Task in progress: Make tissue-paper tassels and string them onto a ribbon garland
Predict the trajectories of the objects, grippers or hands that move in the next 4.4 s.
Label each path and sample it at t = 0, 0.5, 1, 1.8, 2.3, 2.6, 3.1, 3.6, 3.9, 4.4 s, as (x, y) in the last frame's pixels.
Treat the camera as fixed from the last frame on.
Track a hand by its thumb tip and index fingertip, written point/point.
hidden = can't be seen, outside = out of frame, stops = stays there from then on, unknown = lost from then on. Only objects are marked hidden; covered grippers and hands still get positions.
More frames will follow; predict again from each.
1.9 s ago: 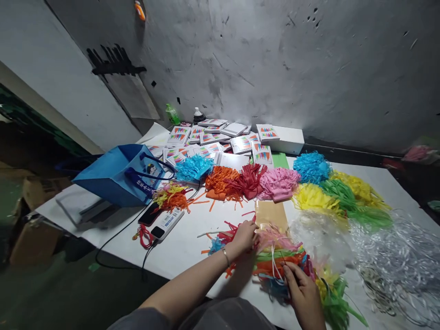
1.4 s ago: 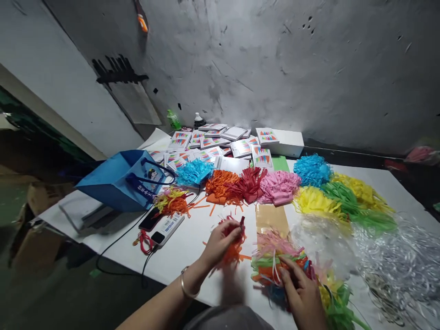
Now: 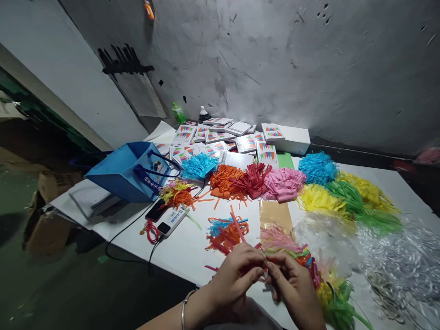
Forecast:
multicolored tassel garland: (304, 266) (292, 275) (294, 274) (296, 273) (298, 281) (299, 283) (306, 287) (306, 285) (308, 282) (313, 287)
red paper tassel: (237, 293) (276, 265) (273, 254) (269, 261) (271, 253) (277, 252) stops
orange paper tassel: (227, 238) (227, 238) (230, 234) (208, 256) (231, 278) (226, 286) (240, 287) (241, 278) (244, 275) (246, 270)
white ribbon: (266, 264) (258, 237) (269, 254) (262, 242) (265, 255) (271, 262) (274, 259) (274, 260) (275, 256) (271, 257)
left hand: (264, 272)/(270, 265) (228, 226)/(229, 232) (241, 226)/(243, 227) (239, 250)/(247, 247) (249, 264)/(254, 268) (248, 263)/(248, 265) (254, 267)/(254, 267) (257, 269)/(257, 272) (259, 272)/(259, 276) (255, 274)/(254, 279)
right hand: (266, 266)/(262, 265) (292, 259)/(288, 249) (273, 262)/(268, 265) (261, 247)/(256, 242) (264, 260)/(259, 257) (262, 279)/(258, 273) (263, 282)/(259, 277) (263, 281)/(259, 281) (267, 274)/(265, 269) (257, 279)/(252, 284)

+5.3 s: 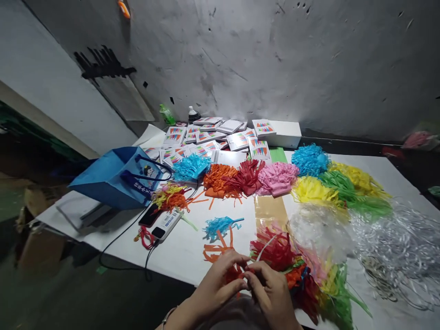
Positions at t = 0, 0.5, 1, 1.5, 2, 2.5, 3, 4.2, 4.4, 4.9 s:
multicolored tassel garland: (302, 275) (294, 269) (295, 263) (296, 268) (298, 272) (299, 274) (291, 268) (290, 265) stops
orange paper tassel: (223, 258) (193, 228) (220, 256) (210, 282) (215, 252) (217, 250) (218, 252) (224, 275) (225, 277) (223, 279)
blue paper tassel: (220, 226) (228, 225) (233, 246) (233, 266) (241, 252) (236, 257) (258, 258) (276, 226) stops
white ribbon: (261, 253) (264, 248) (265, 241) (260, 242) (258, 250) (260, 247) (237, 232) (251, 252) stops
left hand: (248, 280)/(250, 271) (225, 219)/(227, 220) (244, 229)/(242, 228) (248, 244)/(244, 243) (251, 253)/(249, 253) (250, 261)/(252, 258) (211, 215)/(213, 220) (246, 250)/(248, 251) (247, 251)/(250, 253) (246, 253)/(248, 255)
right hand: (247, 274)/(243, 277) (255, 265)/(254, 271) (255, 254)/(253, 259) (251, 249)/(249, 255) (252, 249)/(253, 245) (250, 256)/(249, 258) (275, 247)/(271, 249) (247, 262)/(242, 265) (246, 264)/(242, 269) (246, 267)/(242, 270)

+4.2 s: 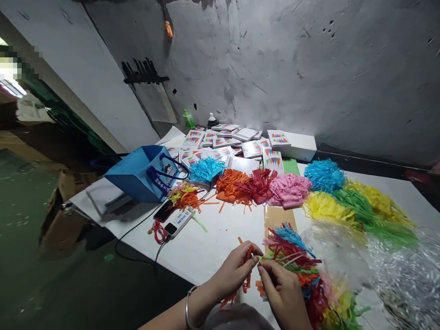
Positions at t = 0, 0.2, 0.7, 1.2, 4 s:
multicolored tassel garland: (306, 280) (305, 281) (304, 279) (303, 279) (324, 270)
left hand: (260, 257)/(261, 259) (261, 259)/(263, 261) (259, 261)/(261, 263) (258, 260)/(263, 262) (238, 213)/(235, 214)
right hand: (261, 269)/(255, 272) (260, 271)/(255, 276) (260, 274)/(254, 278) (261, 277)/(256, 277) (297, 259)/(289, 244)

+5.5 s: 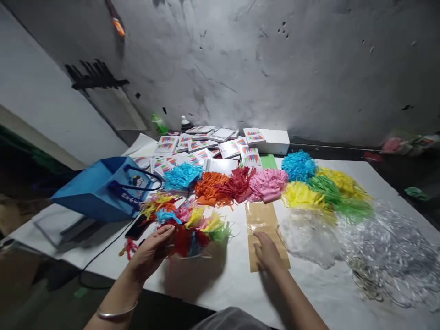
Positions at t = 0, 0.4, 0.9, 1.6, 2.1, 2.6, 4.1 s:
multicolored tassel garland: (192, 229) (175, 236) (162, 236) (198, 237) (199, 254) (206, 259) (221, 245)
white ribbon: (189, 256) (184, 266) (174, 274) (257, 239) (221, 244) (234, 247) (229, 247)
left hand: (174, 233)/(170, 230) (141, 238)/(136, 239) (148, 225)/(147, 225) (192, 234)/(191, 238) (193, 245)/(194, 252) (207, 245)/(210, 243) (223, 248)/(227, 247)
right hand: (258, 245)/(252, 234) (210, 267)/(208, 244) (318, 234)/(318, 239) (226, 249)/(224, 246) (240, 243)/(242, 251) (251, 244)/(252, 250) (224, 250)/(224, 253)

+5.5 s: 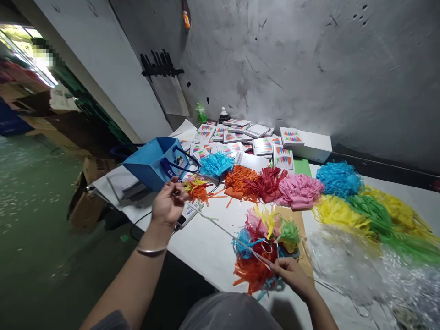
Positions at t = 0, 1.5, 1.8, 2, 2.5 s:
multicolored tassel garland: (263, 247) (268, 255) (263, 251) stops
white ribbon: (227, 232) (192, 241) (214, 254) (240, 253) (215, 250)
left hand: (175, 182)/(176, 180) (129, 193)/(126, 193) (200, 209)/(201, 211) (226, 221)/(229, 224) (188, 207)/(188, 208)

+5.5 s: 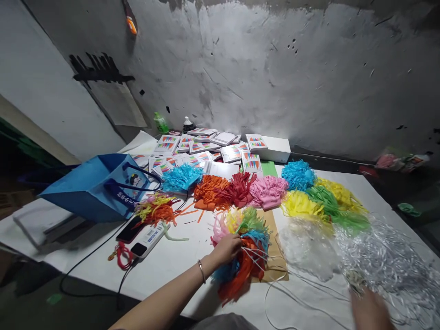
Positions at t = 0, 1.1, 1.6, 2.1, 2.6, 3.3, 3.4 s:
multicolored tassel garland: (239, 249) (235, 248) (232, 252) (231, 257) (236, 267) stops
white ribbon: (282, 284) (288, 287) (283, 272) (281, 282) (248, 262) (246, 270) (247, 270)
left hand: (240, 248)/(242, 251) (237, 247)/(238, 248) (229, 248)/(231, 250) (231, 258)/(236, 249) (240, 271)/(237, 266) (227, 263)/(231, 265) (228, 263)/(229, 263)
right hand: (331, 271)/(328, 271) (245, 250)/(242, 252) (337, 282)/(329, 282) (242, 259)/(240, 268) (251, 266)/(251, 275) (253, 273)/(254, 282) (254, 272)/(254, 282)

